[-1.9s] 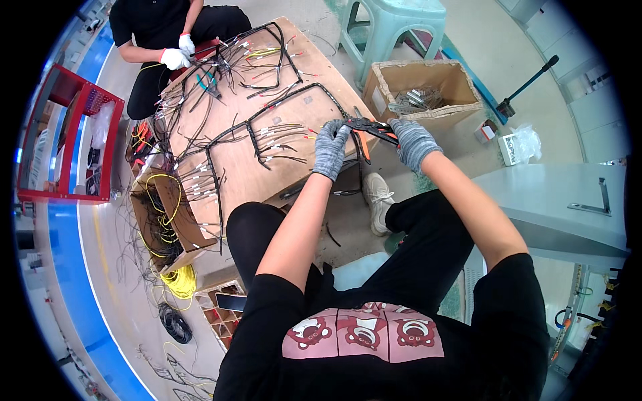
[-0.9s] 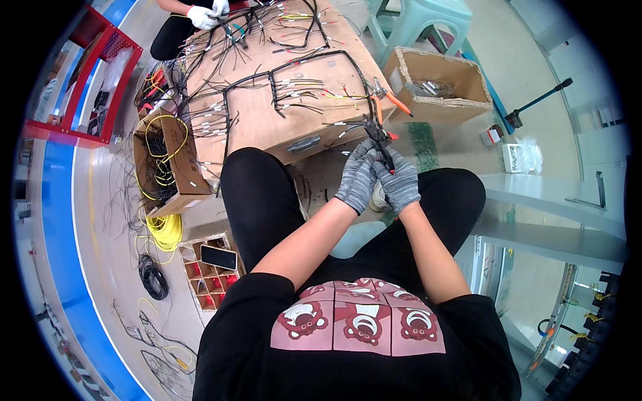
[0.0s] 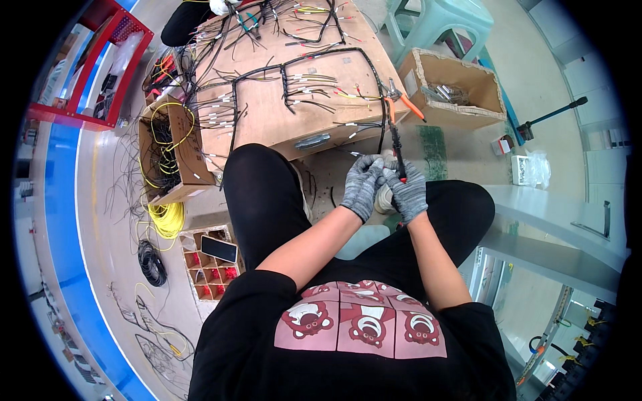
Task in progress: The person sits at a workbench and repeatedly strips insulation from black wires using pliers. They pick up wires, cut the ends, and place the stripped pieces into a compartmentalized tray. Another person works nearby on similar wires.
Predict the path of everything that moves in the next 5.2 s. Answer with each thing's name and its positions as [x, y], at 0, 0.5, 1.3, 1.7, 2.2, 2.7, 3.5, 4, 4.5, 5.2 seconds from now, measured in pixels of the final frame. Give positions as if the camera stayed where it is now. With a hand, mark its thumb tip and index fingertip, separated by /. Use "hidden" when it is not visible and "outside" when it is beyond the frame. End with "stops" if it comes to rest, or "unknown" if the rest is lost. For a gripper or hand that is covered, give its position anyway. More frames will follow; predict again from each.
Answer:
black crimping pliers with red handles: [397, 150] [420, 152] [397, 158] [404, 157] stops
orange-handled wire strippers: [395, 97] [395, 97] [395, 97] [395, 97] [399, 96] [398, 89] [402, 84] [412, 94] [415, 102] [415, 101]
black branched wire harness: [319, 54] [319, 54] [324, 47] [323, 47] [322, 47] [326, 45] [326, 45] [328, 46] [331, 46] [335, 45]
left hand: [379, 162]/[380, 158] [360, 178]/[363, 171] [364, 127]/[361, 121] [370, 120]/[369, 114] [368, 109]/[369, 104] [379, 104]/[382, 103] [379, 102]/[378, 99] [382, 99]/[382, 98] [385, 103]/[385, 99] [389, 102]/[390, 97]
right hand: [388, 171]/[391, 161] [419, 163]/[417, 166] [399, 170]/[400, 171] [412, 116]/[431, 104] [397, 122]/[415, 104] [388, 115]/[389, 104] [378, 107]/[381, 101] [412, 115]/[419, 98] [422, 128]/[426, 108] [423, 124]/[426, 105]

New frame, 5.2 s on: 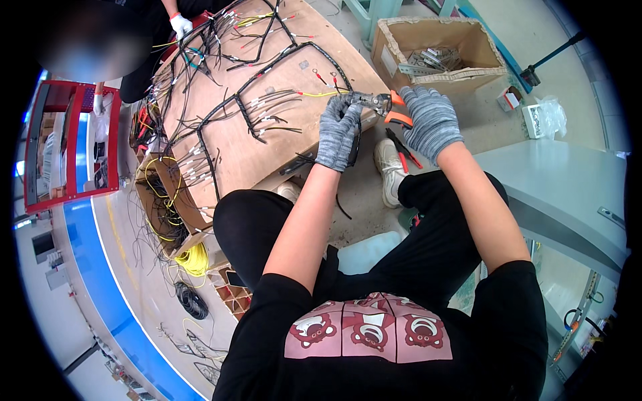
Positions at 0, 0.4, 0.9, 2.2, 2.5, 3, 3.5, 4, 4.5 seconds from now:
orange-handled wire strippers: [384, 104] [386, 105] [385, 106] [381, 104] [380, 103] [382, 106] [383, 108] [395, 85] [359, 78]
left hand: [360, 104]/[360, 98] [359, 104]/[358, 98] [360, 104]/[359, 99] [356, 105]/[360, 99] [357, 108]/[362, 102] [356, 111]/[362, 106] [355, 112]/[361, 108] [345, 104]/[350, 103] [347, 109]/[348, 108]
right hand: [407, 119]/[406, 94] [411, 121]/[407, 95] [409, 120]/[407, 96] [408, 120]/[402, 91] [409, 118]/[400, 89] [411, 119]/[400, 91] [410, 120]/[399, 93] [392, 111]/[380, 104] [355, 97]/[358, 76]

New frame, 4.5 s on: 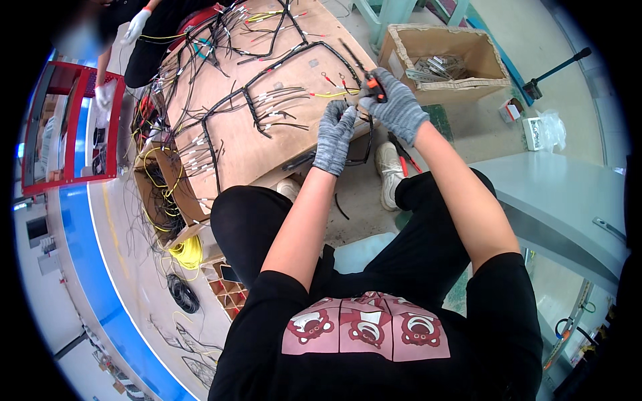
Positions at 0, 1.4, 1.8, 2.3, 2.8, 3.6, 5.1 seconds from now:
orange-handled wire strippers: [370, 80] [424, 109] [419, 130] [404, 123] [403, 119] [399, 119] [394, 121]
left hand: [354, 110]/[355, 109] [345, 163]/[345, 161] [339, 139]/[338, 134] [379, 116]/[382, 109] [378, 111]/[381, 107] [374, 112]/[377, 110] [366, 114]/[371, 106]
right hand: [364, 98]/[368, 78] [412, 132]/[420, 115] [409, 147]/[418, 127] [414, 144]/[420, 122] [418, 141]/[425, 115] [415, 141]/[421, 112] [407, 142]/[417, 114]

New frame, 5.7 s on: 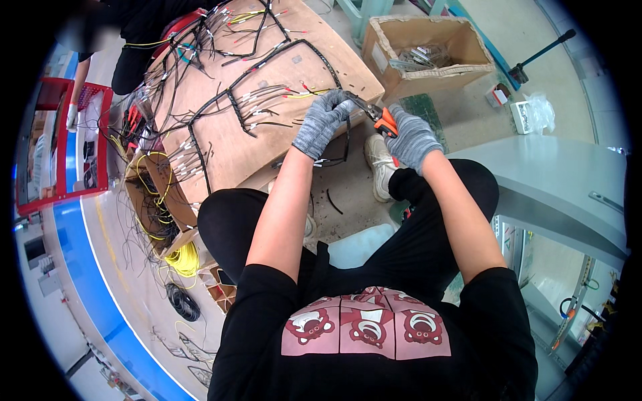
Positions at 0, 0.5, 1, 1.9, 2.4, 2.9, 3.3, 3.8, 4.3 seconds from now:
orange-handled wire strippers: [379, 116] [369, 122] [359, 129] [356, 115] [352, 108] [364, 107] [368, 107] [371, 146] [370, 146]
black branched wire harness: [266, 58] [267, 57] [263, 61] [256, 67] [251, 71] [255, 70] [259, 67] [265, 62] [270, 60]
left hand: [351, 104]/[353, 103] [323, 120]/[325, 113] [305, 166]/[311, 165] [340, 140]/[335, 149] [340, 142]/[331, 148] [347, 143]/[345, 142] [347, 135]/[347, 141] [339, 139]/[338, 145] [338, 142]/[340, 140]
right hand: [389, 137]/[390, 119] [355, 139]/[362, 135] [346, 144]/[349, 142] [344, 139]/[357, 116] [343, 129]/[354, 104] [351, 130]/[355, 112] [356, 128]/[361, 109] [389, 167]/[393, 145] [387, 167]/[393, 140]

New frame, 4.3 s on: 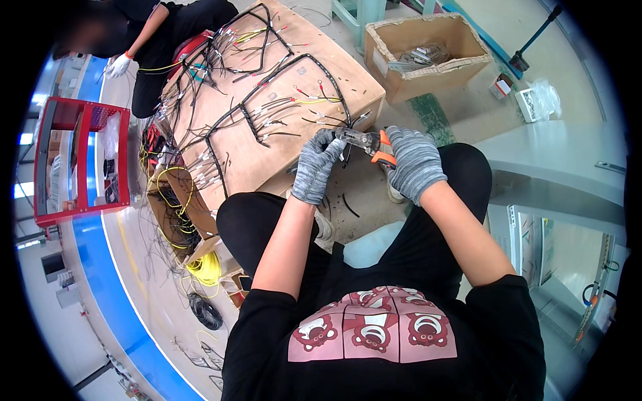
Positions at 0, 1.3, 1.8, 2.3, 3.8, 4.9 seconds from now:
orange-handled wire strippers: [373, 143] [368, 147] [368, 147] [371, 151] [358, 129] [373, 131]
left hand: [343, 142]/[344, 140] [342, 145]/[342, 147] [340, 144]/[336, 150] [339, 142]/[343, 146] [339, 137]/[343, 138] [344, 144]/[345, 150]
right hand: [391, 162]/[394, 136] [386, 166]/[388, 140] [389, 166]/[389, 141] [384, 167]/[386, 146] [349, 147]/[355, 127] [376, 149]/[378, 132]

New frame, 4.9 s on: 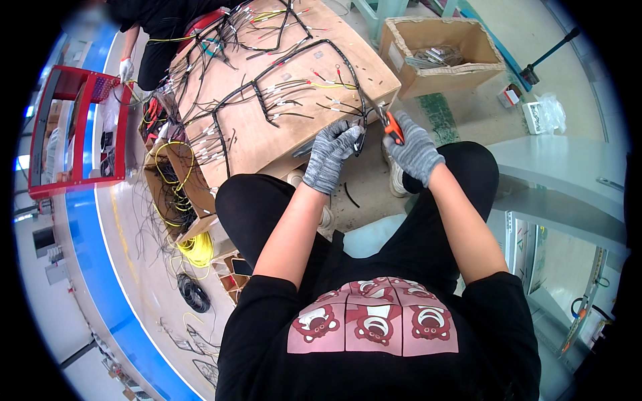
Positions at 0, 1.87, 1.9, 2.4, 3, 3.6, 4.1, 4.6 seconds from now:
orange-handled wire strippers: [387, 120] [389, 138] [393, 131] [385, 135] [384, 139] [383, 139] [380, 149] [500, 109]
left hand: [359, 129]/[358, 136] [357, 129]/[359, 132] [357, 130]/[360, 132] [351, 128]/[361, 127] [359, 134]/[363, 135] [361, 136]/[364, 137] [359, 132]/[364, 136] [340, 137]/[344, 134]
right hand: [389, 138]/[392, 122] [386, 157]/[379, 156] [387, 154]/[380, 151] [394, 153]/[398, 129] [401, 154]/[400, 130] [403, 155]/[401, 134] [381, 172]/[376, 164] [477, 131]/[479, 104]

